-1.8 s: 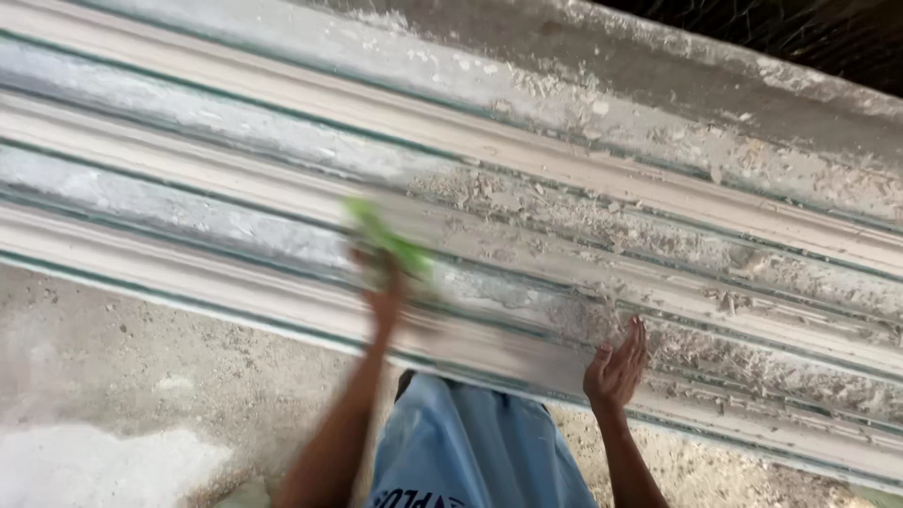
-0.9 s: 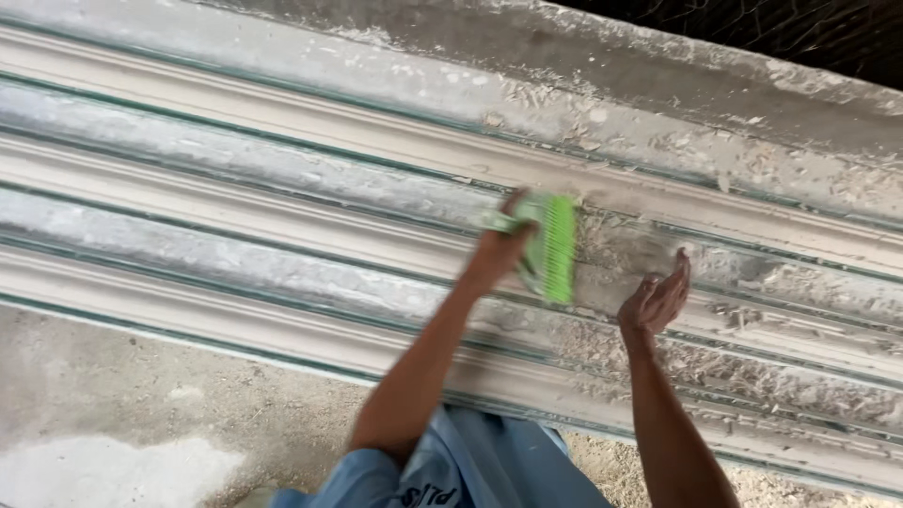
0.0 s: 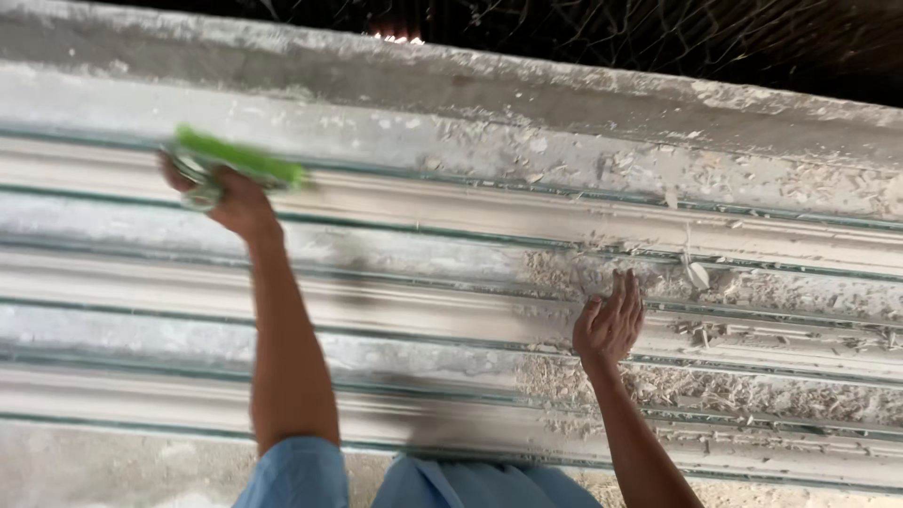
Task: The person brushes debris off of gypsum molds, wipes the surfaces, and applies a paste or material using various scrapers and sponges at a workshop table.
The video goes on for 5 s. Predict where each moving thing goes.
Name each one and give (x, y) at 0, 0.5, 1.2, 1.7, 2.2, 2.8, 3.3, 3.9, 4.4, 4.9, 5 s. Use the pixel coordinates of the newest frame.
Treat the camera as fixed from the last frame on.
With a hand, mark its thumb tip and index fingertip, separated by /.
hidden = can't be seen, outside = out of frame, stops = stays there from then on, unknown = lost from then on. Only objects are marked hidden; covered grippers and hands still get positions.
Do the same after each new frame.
green hand brush: (230, 164) (439, 139) (488, 144) (747, 192) (783, 260) (643, 275) (465, 289) (519, 285) (651, 325) (725, 405) (684, 388)
left hand: (290, 152)/(246, 139) (471, 168)/(465, 146) (514, 140)/(504, 139) (731, 174)/(711, 178) (750, 243)/(722, 212) (636, 275)/(604, 263) (490, 284)/(465, 267) (523, 310)/(510, 291) (623, 334)/(622, 327) (703, 396)/(682, 354) (669, 386)/(643, 347)
right hand: (603, 305)/(622, 277) (595, 313)/(613, 282) (764, 300)/(790, 272) (790, 295)/(809, 268) (828, 303)/(824, 271) (837, 294)/(840, 267) outside (897, 401)/(895, 369) (816, 389)/(821, 350) (773, 398)/(786, 366) (788, 401)/(799, 371)

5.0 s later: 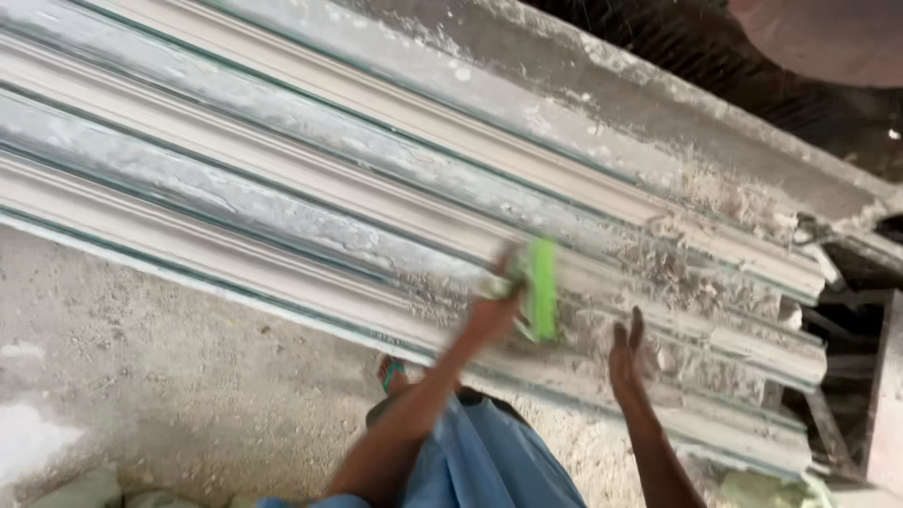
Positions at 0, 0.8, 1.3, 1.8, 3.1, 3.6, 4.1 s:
green hand brush: (533, 289) (285, 246) (434, 318) (617, 453) (669, 405) (655, 364) (544, 305)
left hand: (520, 282)/(508, 249) (297, 260)/(267, 232) (407, 345)/(409, 322) (603, 451)/(593, 413) (646, 384)/(626, 351) (639, 360)/(621, 343) (538, 320)/(534, 295)
right hand: (622, 330)/(639, 314) (590, 417)/(596, 397) (586, 418)/(563, 415) (632, 431)/(597, 434) (727, 413)/(716, 385) (756, 414)/(752, 384) (758, 412)/(765, 384)

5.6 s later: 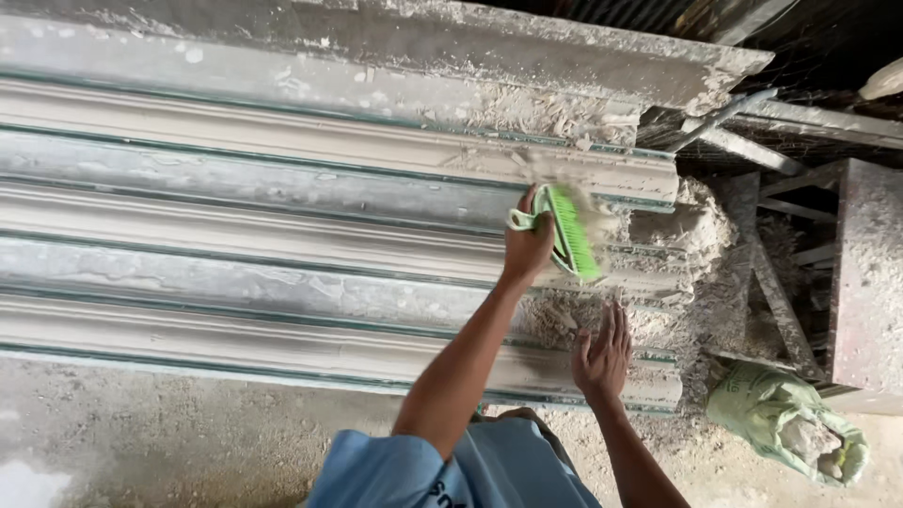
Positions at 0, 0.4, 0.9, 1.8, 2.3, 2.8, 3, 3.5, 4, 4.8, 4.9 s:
green hand brush: (563, 231) (243, 142) (485, 118) (313, 51) (646, 129) (694, 169) (658, 140) (769, 178) (699, 221) (500, 219) (609, 239)
left hand: (544, 213)/(526, 177) (294, 145)/(272, 139) (465, 125)/(470, 139) (333, 83)/(301, 58) (620, 120)/(608, 98) (653, 135)/(636, 148) (637, 130)/(614, 127) (737, 165)/(719, 165) (688, 197)/(635, 192) (524, 215)/(496, 211) (605, 231)/(574, 221)
right hand: (585, 335)/(607, 308) (574, 329)/(593, 298) (574, 331)/(588, 300) (653, 252)/(685, 230) (649, 255)/(684, 225) (648, 255)/(682, 230) (650, 247)/(682, 222) (662, 264)/(690, 236) (748, 196)/(712, 197) (740, 260)/(716, 252) (730, 252)/(702, 247)

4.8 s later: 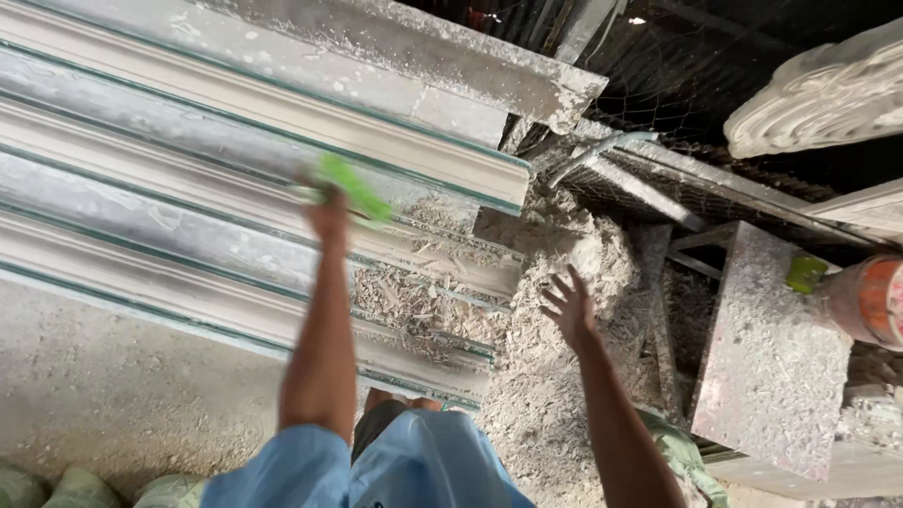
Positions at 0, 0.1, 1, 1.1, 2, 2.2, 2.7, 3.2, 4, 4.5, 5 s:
green hand brush: (347, 189) (456, 232) (357, 206) (468, 283) (406, 289) (515, 356) (362, 307) (276, 311) (461, 394) (354, 389) (374, 405)
left hand: (368, 188)/(349, 183) (448, 221)/(429, 210) (391, 220)/(371, 205) (459, 258)/(439, 242) (417, 304)/(385, 277) (494, 347)/(475, 316) (351, 302)/(343, 287) (272, 314)/(255, 307) (419, 389)/(396, 360) (366, 417)/(337, 392) (397, 430)/(362, 407)
right hand: (580, 277)/(573, 272) (570, 266)/(559, 264) (585, 297)/(581, 291) (573, 303)/(566, 294) (592, 319)/(598, 311) (573, 330)/(563, 324) (560, 354)/(552, 342) (555, 356)/(547, 343) (527, 382)/(513, 371) (533, 400)/(524, 386) (555, 407)/(545, 392)

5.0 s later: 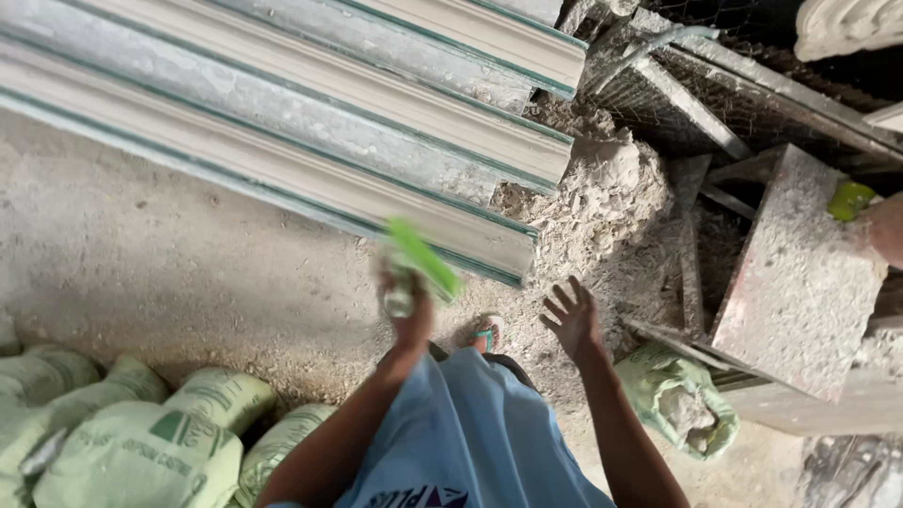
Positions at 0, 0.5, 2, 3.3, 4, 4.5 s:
green hand brush: (418, 264) (519, 258) outside hidden hidden hidden
left hand: (441, 285)/(405, 268) (527, 251)/(513, 261) outside outside outside outside
right hand: (586, 292)/(574, 285) (600, 264)/(582, 253) (134, 192)/(128, 200) unknown

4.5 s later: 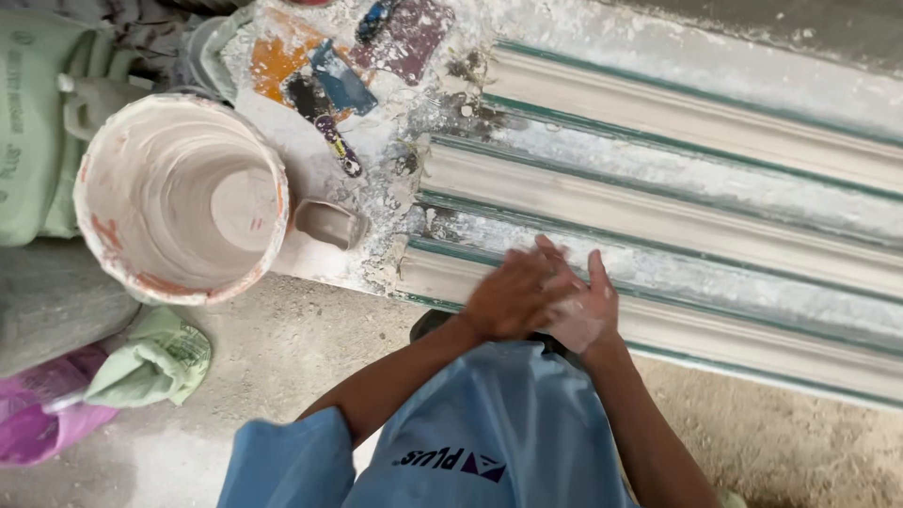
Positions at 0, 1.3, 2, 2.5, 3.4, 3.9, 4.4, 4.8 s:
long white gypsum cornice strip: (663, 330) (663, 330) (729, 341) (776, 352) (760, 461) outside outside outside
left hand: (558, 323)/(578, 291) (482, 318)/(477, 293) (579, 300)/(570, 322) (586, 310)/(577, 319) outside unknown
right hand: (595, 264)/(544, 245) (620, 326)/(619, 339) (772, 365)/(755, 353) outside (846, 460)/(855, 473) (746, 403)/(730, 400) (782, 416)/(761, 418) (784, 464)/(783, 433)

